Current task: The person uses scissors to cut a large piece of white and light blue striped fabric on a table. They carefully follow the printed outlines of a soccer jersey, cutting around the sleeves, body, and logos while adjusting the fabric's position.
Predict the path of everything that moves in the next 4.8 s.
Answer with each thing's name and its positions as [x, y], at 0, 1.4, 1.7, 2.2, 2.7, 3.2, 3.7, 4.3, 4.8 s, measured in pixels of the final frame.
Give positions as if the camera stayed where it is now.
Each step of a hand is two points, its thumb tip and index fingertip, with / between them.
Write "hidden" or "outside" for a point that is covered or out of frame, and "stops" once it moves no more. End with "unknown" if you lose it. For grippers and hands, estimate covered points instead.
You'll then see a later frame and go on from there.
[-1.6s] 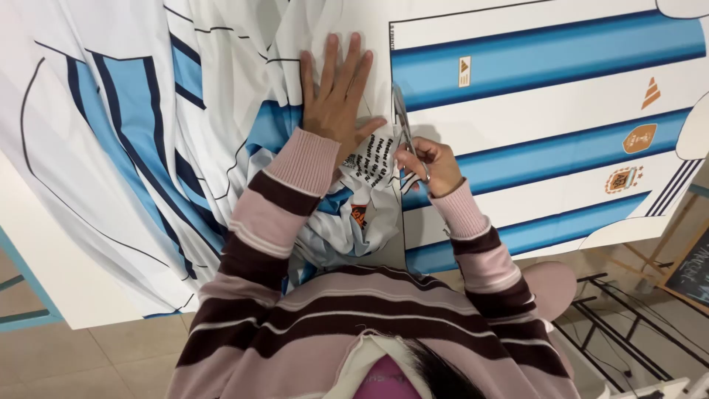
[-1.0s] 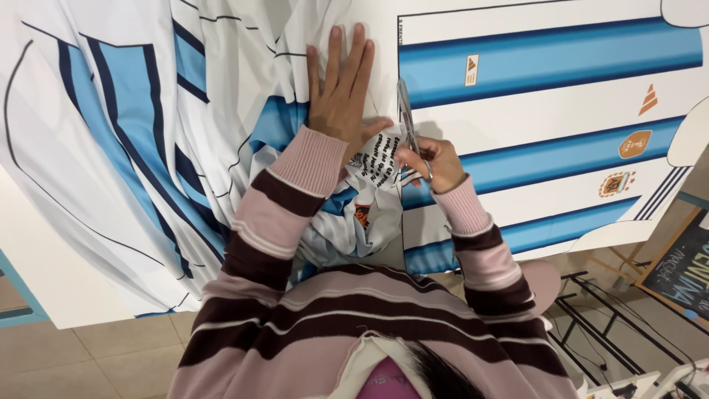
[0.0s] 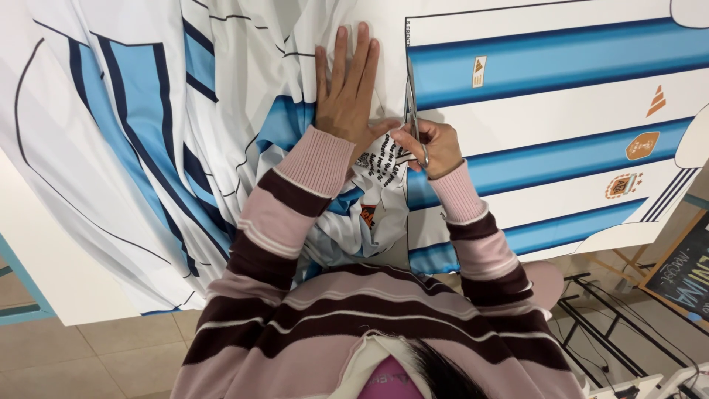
metal scissors: [414, 113] [417, 99] [417, 86] [415, 80] [415, 71] [416, 64] [415, 41] [529, 109] [600, 195]
large crumpled printed fabric: [197, 147] [197, 147] [197, 147] [197, 147] [197, 147] [197, 147] [197, 147] [233, 147] [322, 54]
left hand: [395, 124]/[370, 38] [396, 125]/[371, 39] [399, 126]/[369, 41] [392, 125]/[368, 43] [392, 127]/[369, 43] [396, 129]/[370, 42] [398, 129]/[372, 42] [316, 107]/[324, 91] [477, 124]/[505, 69]
right hand: [395, 133]/[398, 140] [397, 117]/[399, 130] [397, 107]/[402, 129] [394, 97]/[402, 120] [395, 86]/[402, 111] [394, 81]/[406, 106] [394, 58]/[402, 84] [498, 115]/[506, 117] [591, 177]/[626, 190]

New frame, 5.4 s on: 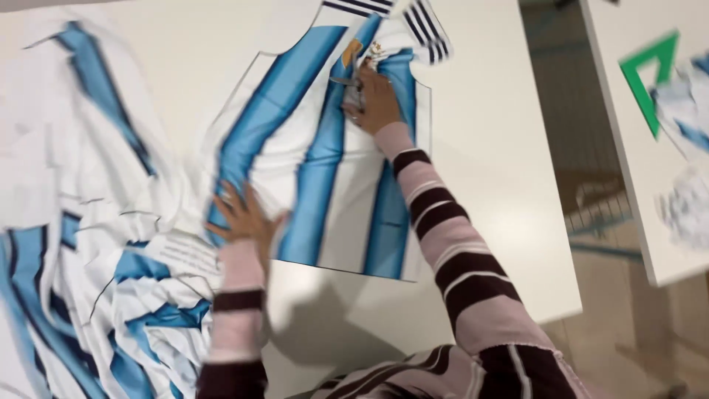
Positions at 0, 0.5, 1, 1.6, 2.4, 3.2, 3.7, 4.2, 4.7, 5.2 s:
metal scissors: [357, 82] [446, 198] [466, 215] [360, 347] [462, 229] [343, 345] [346, 344] [350, 346] [340, 334] [343, 336]
striped jersey front panel: [327, 144] [357, 141] [359, 176] [351, 206] [378, 203] [368, 221] [366, 221] [367, 217] [366, 215] [362, 210]
left hand: [289, 214]/[244, 182] [304, 284]/[295, 258] [305, 308]/[283, 291] [306, 320]/[304, 316] [309, 327]/[310, 326] [314, 329]/[319, 328] [315, 326]/[321, 324] stops
right hand: [345, 106]/[358, 70] [437, 210]/[446, 197] [467, 230]/[466, 216] [360, 363]/[356, 354] [468, 228]/[461, 222] [339, 366]/[345, 360] [341, 369]/[352, 364] [344, 369]/[355, 367] [332, 356]/[346, 355] [335, 357]/[348, 358]

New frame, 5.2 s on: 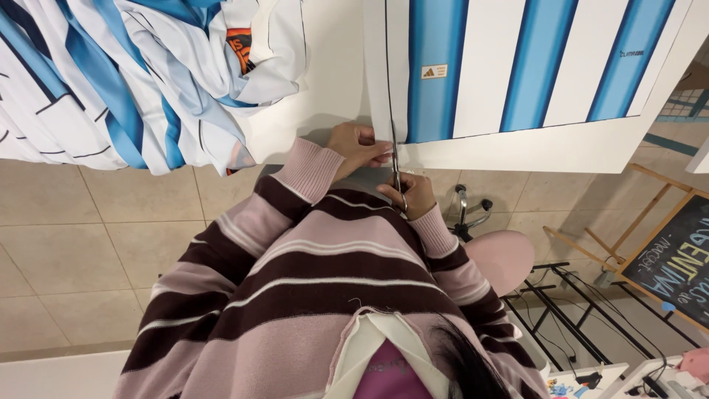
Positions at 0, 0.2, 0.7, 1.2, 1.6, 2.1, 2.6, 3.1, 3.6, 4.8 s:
metal scissors: [397, 171] [396, 172] [396, 156] [395, 160] [395, 159] [397, 141] [398, 141] [401, 127] [404, 123] [410, 103]
striped jersey front panel: [541, 35] [543, 32] [540, 26] [539, 20] [547, 21] [554, 14] [557, 6] [564, 8] [567, 4] [576, 6]
left hand: [389, 143]/[390, 144] [389, 126]/[382, 136] [385, 127]/[381, 137] [385, 129]/[384, 134] [388, 111]/[384, 116] [387, 113]/[384, 117] [386, 111]/[383, 117] [385, 117]/[382, 127] [384, 116]/[380, 125] [384, 126]/[383, 132]
right hand: [379, 187]/[389, 193] [378, 187]/[388, 192] [377, 173]/[387, 179] [377, 177]/[389, 185] [378, 179]/[386, 184] [380, 159]/[386, 168] [379, 161]/[388, 168] [385, 140]/[389, 157] [385, 137]/[395, 154] [391, 119]/[399, 139]

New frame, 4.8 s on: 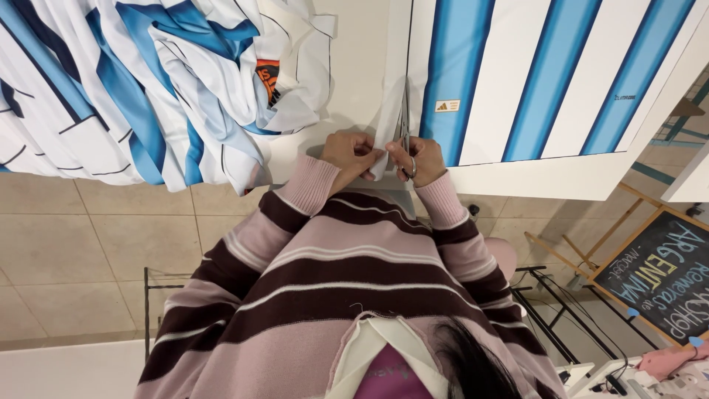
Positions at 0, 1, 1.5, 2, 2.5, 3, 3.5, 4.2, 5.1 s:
metal scissors: [405, 129] [411, 109] [417, 90] [417, 90] [420, 73] [423, 67] [430, 51] [435, 42] [441, 37]
striped jersey front panel: [563, 44] [569, 44] [570, 46] [574, 50] [573, 51] [574, 52] [580, 54] [586, 56] [598, 58]
right hand: [387, 144]/[396, 162] [391, 124]/[399, 143] [395, 100]/[402, 123] [395, 102]/[403, 124] [398, 84]/[406, 112] [401, 82]/[410, 108] [407, 60]/[415, 92] [411, 49]/[417, 81] [415, 46]/[427, 76]

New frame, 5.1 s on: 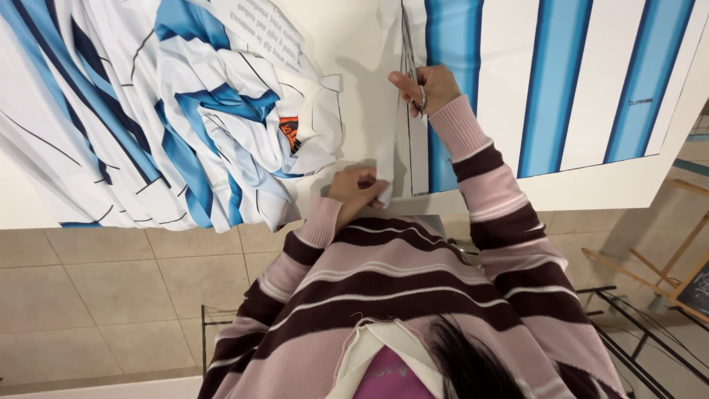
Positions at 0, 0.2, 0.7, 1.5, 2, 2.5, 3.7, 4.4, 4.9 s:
metal scissors: [412, 62] [429, 101] [474, 181] [416, 166] [393, 128] [392, 117] [397, 104] [397, 95] [395, 75]
striped jersey front panel: [562, 51] [556, 43] [511, 21] [524, 44] [501, 25] [484, 19] [490, 13] [499, 8] [508, 9]
left hand: [385, 183]/[381, 189] [350, 178]/[342, 174] [326, 92]/[338, 63] [361, 118]/[360, 110] [355, 130]/[360, 112] [363, 129]/[364, 110] stops
right hand: [389, 74]/[408, 98] [405, 117]/[420, 117] [443, 188]/[497, 153] [408, 190]/[410, 180] [384, 146]/[391, 150] [379, 140]/[388, 144] [384, 124]/[397, 135] [382, 120]/[398, 128] [379, 100]/[392, 112]

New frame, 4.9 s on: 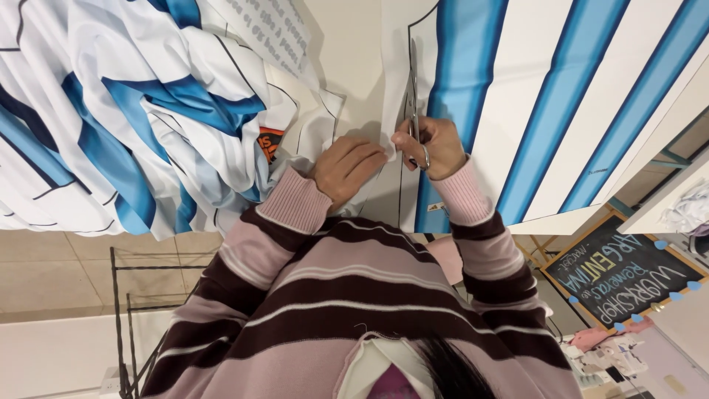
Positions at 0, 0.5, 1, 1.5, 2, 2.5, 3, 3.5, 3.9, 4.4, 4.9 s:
metal scissors: [415, 109] [415, 104] [419, 85] [420, 75] [447, 144] [561, 180] [702, 92] [410, 196] [402, 160] [407, 158] [408, 160]
striped jersey front panel: [565, 83] [568, 85] [579, 84] [586, 81] [588, 94] [562, 74] [613, 19] [578, 61] [580, 69] [574, 71] [572, 71]
large crumpled printed fabric: [113, 117] [113, 117] [113, 117] [113, 117] [77, 102] [83, 144] stops
left hand: [370, 167]/[382, 151] [369, 168]/[383, 152] [372, 168]/[385, 152] [374, 166]/[388, 151] [277, 78]/[269, 27] outside [372, 90]/[365, 10] [385, 147]/[399, 125] [379, 143]/[388, 136] [379, 143]/[390, 132] [381, 142]/[392, 131]
right hand: [392, 135]/[401, 146] [391, 133]/[403, 143] [393, 112]/[404, 125] [393, 103]/[406, 117] [414, 151]/[421, 133] [532, 174]/[592, 179] [656, 105]/outside [398, 212]/[398, 205] [392, 178]/[382, 182] [390, 171]/[387, 177] [390, 174]/[392, 183]

